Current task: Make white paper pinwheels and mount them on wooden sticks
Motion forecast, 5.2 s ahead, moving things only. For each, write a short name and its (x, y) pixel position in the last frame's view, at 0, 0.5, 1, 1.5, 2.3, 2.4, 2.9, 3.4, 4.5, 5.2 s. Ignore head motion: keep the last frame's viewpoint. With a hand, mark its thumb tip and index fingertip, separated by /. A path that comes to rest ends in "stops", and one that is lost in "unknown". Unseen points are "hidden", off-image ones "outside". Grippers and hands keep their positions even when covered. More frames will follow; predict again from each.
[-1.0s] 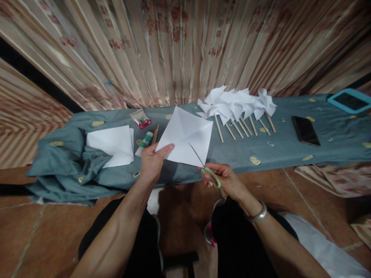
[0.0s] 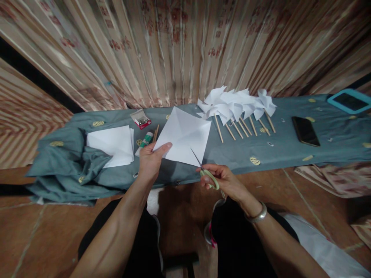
white paper square: (184, 136) (176, 136) (195, 163) (195, 163) (200, 141) (203, 136) (207, 127) (199, 131) (168, 124) (173, 126)
green-handled scissors: (203, 171) (225, 164) (226, 150) (221, 155) (227, 144) (229, 143) (230, 141) (229, 142) (201, 177) (198, 176)
left hand: (172, 144)/(169, 141) (167, 144)/(163, 141) (184, 162)/(181, 159) (184, 157)/(175, 140) (198, 158)/(191, 151) (196, 154)/(189, 147) (203, 150)/(193, 138) (207, 148)/(195, 138) (178, 139)/(167, 130) (181, 139)/(172, 131)
right hand: (202, 179)/(197, 173) (231, 172)/(215, 165) (217, 164)/(221, 149) (214, 165)/(216, 154) (217, 149)/(222, 142) (217, 147)/(223, 141) (218, 144)/(223, 138) (214, 147)/(220, 140) (197, 189)/(192, 180) (194, 189)/(189, 180)

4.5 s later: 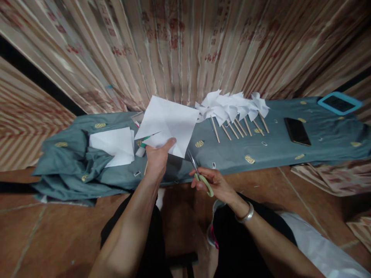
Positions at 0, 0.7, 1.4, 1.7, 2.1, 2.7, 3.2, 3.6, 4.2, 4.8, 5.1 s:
white paper square: (167, 125) (171, 127) (171, 126) (173, 128) (174, 128) (176, 129) (176, 130) (178, 131) (180, 132) (182, 131) (183, 133)
left hand: (176, 138)/(166, 131) (179, 139)/(170, 131) (179, 139)/(172, 134) (181, 140)/(173, 133) (181, 140)/(174, 135) (184, 141)/(177, 138) (181, 141)/(175, 135) (184, 143)/(178, 138) (186, 144)/(179, 139) (187, 145)/(181, 141) (189, 145)/(182, 142)

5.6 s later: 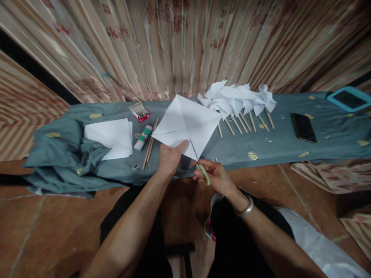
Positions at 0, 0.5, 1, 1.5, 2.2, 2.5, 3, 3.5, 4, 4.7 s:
white paper square: (186, 127) (187, 128) (188, 129) (189, 129) (189, 129) (189, 129) (189, 130) (188, 130) (182, 128) (180, 132)
green-handled scissors: (199, 164) (199, 163) (200, 163) (200, 163) (200, 163) (200, 163) (200, 163) (200, 163) (198, 166) (226, 151)
left hand: (190, 141)/(185, 137) (191, 141)/(186, 139) (192, 142)/(186, 140) (192, 143)/(187, 140) (193, 144)/(187, 141) (193, 144)/(188, 141) (193, 144)/(188, 142) (193, 143)/(188, 141) (187, 140)/(181, 136) (181, 145)/(173, 136)
right hand: (192, 173)/(191, 168) (193, 171)/(191, 167) (193, 170)/(191, 168) (194, 170)/(192, 167) (194, 168)/(191, 167) (194, 168)/(191, 167) (194, 169)/(191, 168) (193, 169)/(191, 168) (192, 176)/(191, 172) (218, 156)/(216, 153)

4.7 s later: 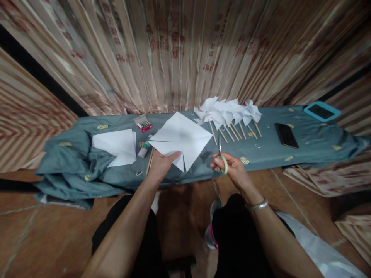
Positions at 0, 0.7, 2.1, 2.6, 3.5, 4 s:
white paper square: (180, 140) (192, 157) (172, 137) (160, 131) (169, 132) (168, 132)
green-handled scissors: (220, 155) (218, 149) (200, 149) (191, 172) stops
left hand: (181, 151)/(174, 144) (187, 168)/(183, 162) (181, 151)/(172, 141) (169, 145)/(161, 134) (176, 148)/(166, 135) (176, 148)/(166, 135)
right hand: (214, 159)/(213, 158) (209, 158)/(211, 151) (190, 153)/(193, 151) (191, 178)/(185, 179) stops

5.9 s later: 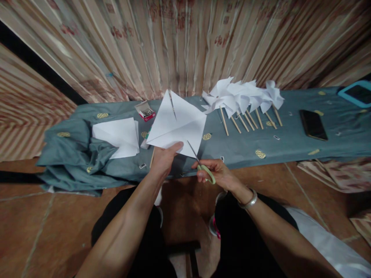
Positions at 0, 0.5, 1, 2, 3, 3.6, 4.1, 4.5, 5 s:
white paper square: (177, 125) (179, 127) (182, 129) (184, 130) (186, 131) (185, 131) (171, 125) (186, 134) (201, 149)
green-handled scissors: (200, 164) (201, 164) (201, 163) (202, 162) (203, 162) (203, 162) (213, 168) (242, 141) (235, 141)
left hand: (185, 143)/(177, 133) (187, 144)/(179, 132) (188, 145)/(182, 134) (190, 146)/(183, 136) (191, 147)/(184, 137) (191, 146)/(184, 136) (180, 140)/(169, 127) (190, 150)/(182, 135) (198, 164)/(193, 151)
right hand: (196, 173)/(193, 171) (196, 173)/(193, 169) (196, 172)/(193, 169) (196, 171)/(195, 168) (196, 170)/(195, 169) (196, 171)/(195, 169) (213, 176)/(208, 176) (231, 146)/(230, 141) (222, 152)/(226, 140)

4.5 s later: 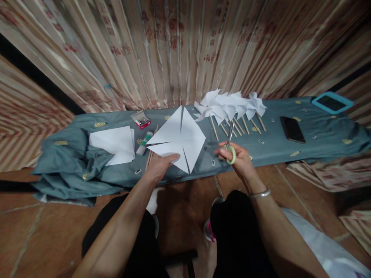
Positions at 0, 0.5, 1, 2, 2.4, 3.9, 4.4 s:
white paper square: (179, 140) (192, 153) (196, 133) (176, 134) (168, 130) (172, 131) (175, 133)
green-handled scissors: (228, 145) (222, 146) (222, 142) (206, 150) (192, 173) (191, 170) (192, 169)
left hand: (182, 154)/(175, 141) (190, 167)/(186, 155) (190, 155)/(189, 148) (184, 145)/(176, 137) (177, 140)/(167, 131) (180, 142)/(167, 131) (182, 143)/(171, 133)
right hand: (218, 150)/(219, 146) (211, 156)/(215, 145) (210, 145)/(215, 143) (195, 155)/(197, 152) (188, 182)/(185, 180) (185, 179)/(186, 178) (186, 178)/(187, 177)

